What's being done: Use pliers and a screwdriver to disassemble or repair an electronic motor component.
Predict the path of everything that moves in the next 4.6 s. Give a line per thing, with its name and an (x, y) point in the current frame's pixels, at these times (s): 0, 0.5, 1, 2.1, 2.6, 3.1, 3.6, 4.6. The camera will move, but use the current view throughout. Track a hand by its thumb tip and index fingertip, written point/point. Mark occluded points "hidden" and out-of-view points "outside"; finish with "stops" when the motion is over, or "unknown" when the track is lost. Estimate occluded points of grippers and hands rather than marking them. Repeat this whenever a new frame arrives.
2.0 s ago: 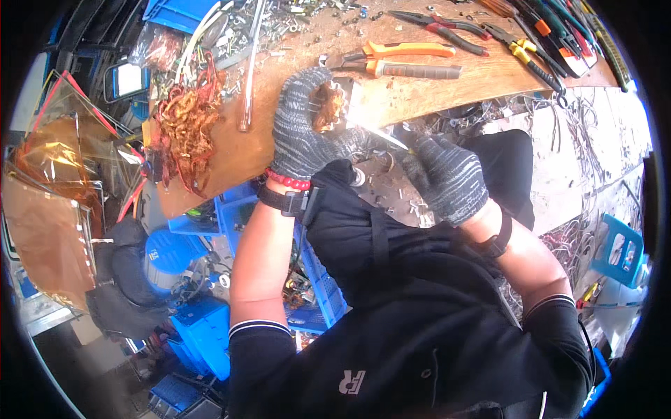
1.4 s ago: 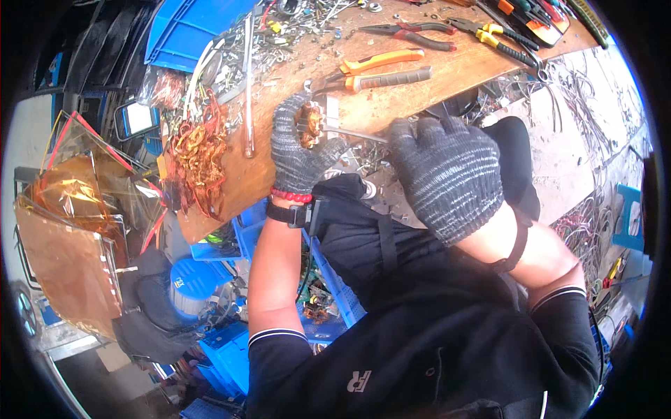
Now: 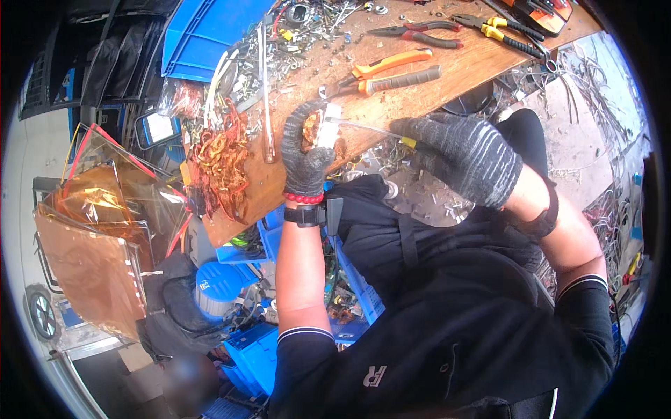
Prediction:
motor stator with copper windings: (324, 129) (333, 132) (336, 129) (337, 129) (325, 132) (337, 131) stops
green and yellow screwdriver: (405, 140) (398, 114) (395, 134) (401, 133) (377, 130) (410, 117) (412, 120) (388, 131)
left hand: (330, 135)/(311, 104) (353, 144)/(323, 105) (360, 145)/(323, 107) (360, 143)/(324, 108) (345, 133)/(313, 108) (368, 144)/(325, 109) stops
right hand: (422, 160)/(401, 125) (416, 126)/(398, 109) (417, 158)/(401, 130) (410, 148)/(401, 132) (397, 153)/(381, 125) (416, 129)/(406, 112) (429, 140)/(409, 108) (413, 152)/(400, 129)

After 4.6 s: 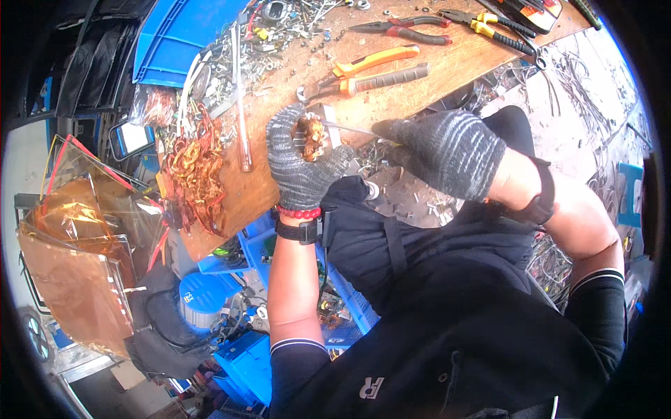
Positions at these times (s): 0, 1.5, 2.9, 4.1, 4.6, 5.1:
motor stator with copper windings: (319, 133) (311, 134) (298, 125) (351, 231) (386, 245) (394, 281)
green and yellow screwdriver: (375, 134) (368, 131) (416, 3) (416, 3) (416, 3) hidden
red and black needle-nose pliers: (399, 29) (399, 29) (399, 29) (399, 29) (440, 118) (467, 237)
left hand: (347, 145)/(301, 112) (339, 144)/(296, 110) (296, 136)/(279, 108) (307, 249)/(333, 206) (337, 230)/(361, 216) (362, 265)/(396, 253)
right hand: (401, 156)/(386, 131) (389, 152)/(374, 123) (362, 97)/(361, 66) (414, 36)/(408, 19) (419, 4)/outside (487, 236)/(470, 217)

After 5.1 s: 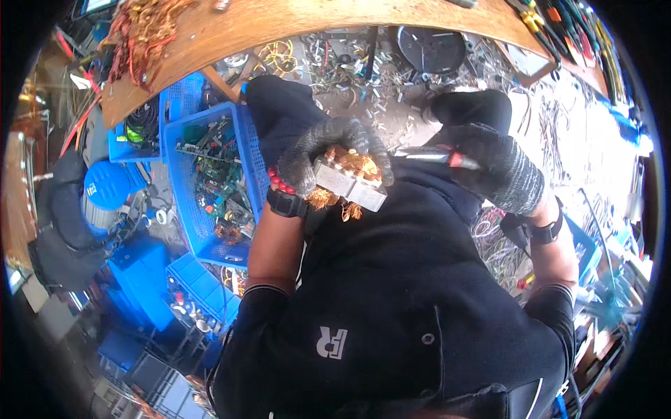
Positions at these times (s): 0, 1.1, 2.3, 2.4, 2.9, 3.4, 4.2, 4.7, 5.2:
motor stator with copper windings: (349, 183) (373, 192) (376, 147) (376, 150) (370, 172) (388, 184) (376, 152) (374, 147) (380, 150)
red and black needle-nose pliers: (453, 159) (447, 178) (442, 175) (443, 176) (447, 195) (460, 204) (468, 174) (461, 167) (446, 175)
left hand: (318, 151)/(360, 152) (356, 148)/(385, 157) (391, 205)/(376, 113) (390, 205)/(376, 113) (390, 212)/(378, 132) (392, 236)/(396, 148) (398, 206)/(377, 108) (396, 180)/(368, 108) (395, 178)/(368, 112)
right hand: (459, 175)/(449, 149) (451, 186)/(437, 164) (447, 190)/(442, 173) (447, 193)/(442, 176) (452, 210)/(453, 195) (471, 223)/(475, 208) (479, 196)/(469, 172) (470, 186)/(466, 163) (459, 199)/(450, 176)

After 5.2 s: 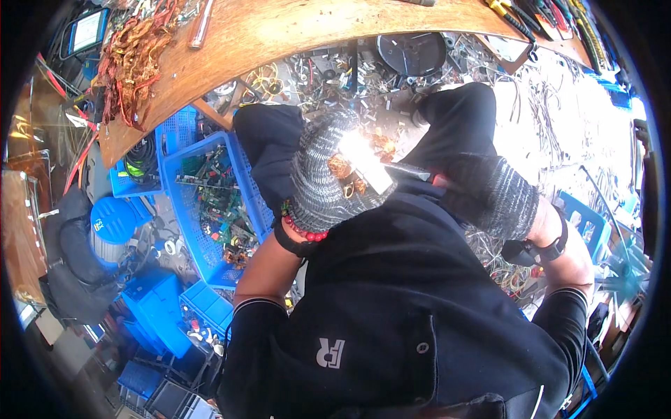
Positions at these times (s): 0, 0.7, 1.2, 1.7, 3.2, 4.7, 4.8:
motor stator with copper windings: (364, 162) (363, 183) (369, 140) outside (323, 15) (329, 14) (330, 15)
red and black needle-nose pliers: (432, 178) (431, 199) (448, 150) (428, 1) (368, 44) (381, 34) (383, 34)
left hand: (382, 188)/(348, 127) (374, 219)/(361, 144) (371, 197)/(344, 85) (357, 31)/outside (338, 30)/outside stops
right hand: (448, 199)/(436, 178) (453, 226)/(439, 206) (470, 168)/(450, 148) (452, 17)/(452, 2) (376, 58)/(386, 51) (392, 56)/(406, 38) (398, 50)/(410, 34)

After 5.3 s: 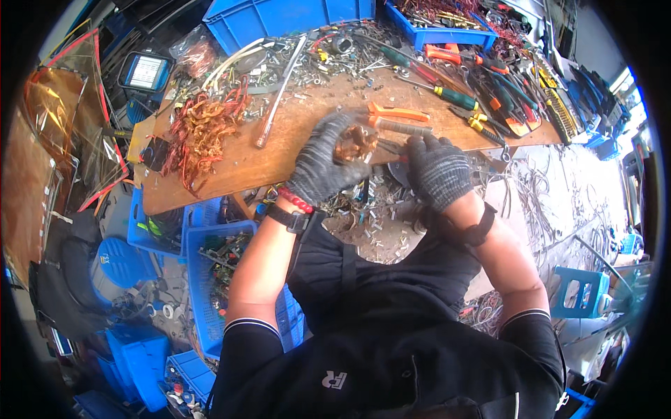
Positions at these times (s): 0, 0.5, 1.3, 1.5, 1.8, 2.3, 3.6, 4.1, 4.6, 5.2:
motor stator with copper windings: (355, 145) (369, 161) (393, 172) (398, 174) (389, 168) (345, 153) (326, 165) (339, 163) (337, 191) (327, 166)
red and black needle-nose pliers: (401, 152) (427, 154) (439, 154) (442, 154) (447, 155) (434, 183) (426, 209) (427, 241) (457, 191) (395, 221)
left hand: (365, 160)/(350, 118) (347, 131)/(372, 138) (356, 151)/(392, 146) (351, 150)/(387, 141) (336, 149)/(375, 138) (291, 140)/(314, 125) (284, 146)/(307, 132) (332, 165)/(316, 136) (311, 203)/(315, 164) (295, 147)/(308, 134)
right hand: (412, 163)/(415, 145) (442, 165)/(439, 145) (417, 174)/(423, 157) (417, 169)/(429, 152) (435, 162)/(448, 148) (430, 191)/(439, 176) (429, 217)/(433, 208) (429, 259)/(408, 251) (456, 203)/(441, 197) (403, 247)/(397, 219)

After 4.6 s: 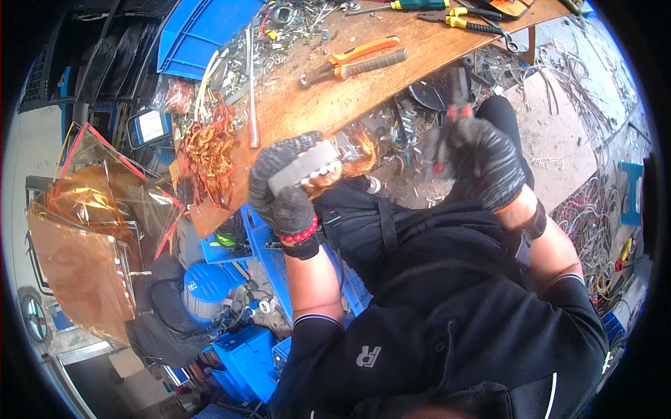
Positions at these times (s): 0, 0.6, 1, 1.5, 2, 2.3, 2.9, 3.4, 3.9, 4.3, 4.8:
motor stator with copper windings: (310, 170) (308, 142) (328, 136) (339, 136) (366, 174) (388, 185) (409, 189) (409, 177) (401, 177) (398, 184) (401, 191)
red and black needle-nose pliers: (458, 111) (408, 166) (400, 147) (410, 146) (424, 148) (430, 153) (445, 155) (443, 157) (448, 153) (453, 133) (456, 140)
left hand: (284, 196)/(283, 153) (267, 142)/(279, 122) (299, 135)/(300, 118) (326, 143)/(312, 112) (355, 156)/(359, 132) (384, 172)/(385, 150) (371, 170)/(401, 153) (361, 156)/(402, 143) (357, 158)/(399, 148) (360, 158)/(395, 152) (365, 158)/(402, 157)
right hand: (461, 127)/(443, 124) (426, 191)/(408, 163) (425, 174)/(404, 143) (418, 165)/(413, 126) (440, 156)/(433, 129) (443, 158)/(435, 135) (447, 160)/(438, 139) (433, 152)/(426, 143) (455, 166)/(447, 149) (475, 142)/(461, 122) (472, 147)/(463, 124)

